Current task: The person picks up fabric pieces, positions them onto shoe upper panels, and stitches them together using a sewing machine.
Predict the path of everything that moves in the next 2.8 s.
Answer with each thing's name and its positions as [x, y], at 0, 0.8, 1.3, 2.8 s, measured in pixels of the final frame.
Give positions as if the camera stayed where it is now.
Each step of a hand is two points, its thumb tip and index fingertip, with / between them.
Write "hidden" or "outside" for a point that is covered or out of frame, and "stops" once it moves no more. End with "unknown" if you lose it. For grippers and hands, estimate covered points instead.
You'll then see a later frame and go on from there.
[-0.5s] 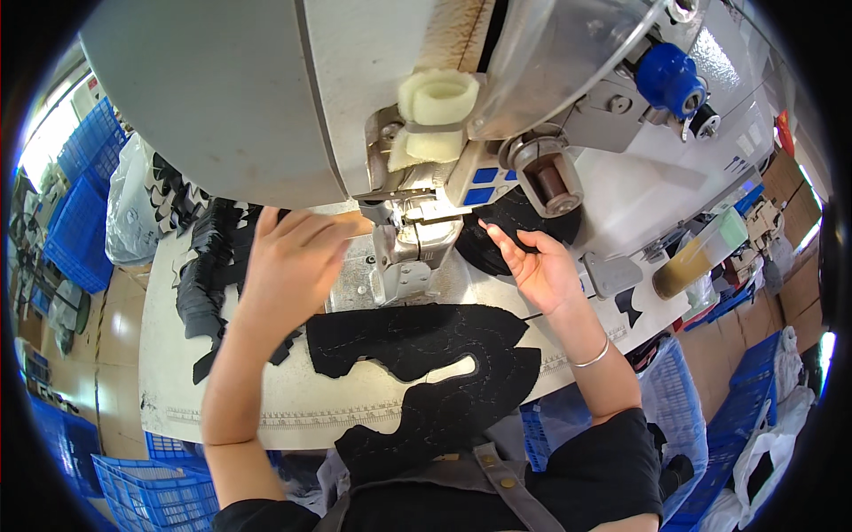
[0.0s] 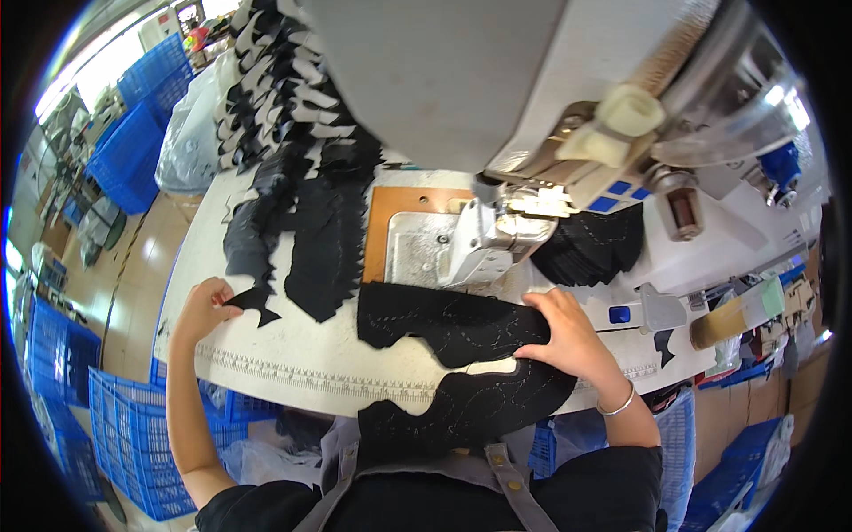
black mesh shoe upper panel: [466, 362] [479, 356] [482, 319] [476, 313]
small black fabric piece: [253, 305] [363, 250] [360, 215] [506, 224]
left hand: [238, 315]/[230, 299] [465, 317]/[453, 291] [465, 240]/[471, 223] [435, 238]/[463, 223]
right hand: [520, 353]/[528, 298] [533, 325]/[538, 302] [533, 259]/[530, 241] [523, 237]/[524, 236]

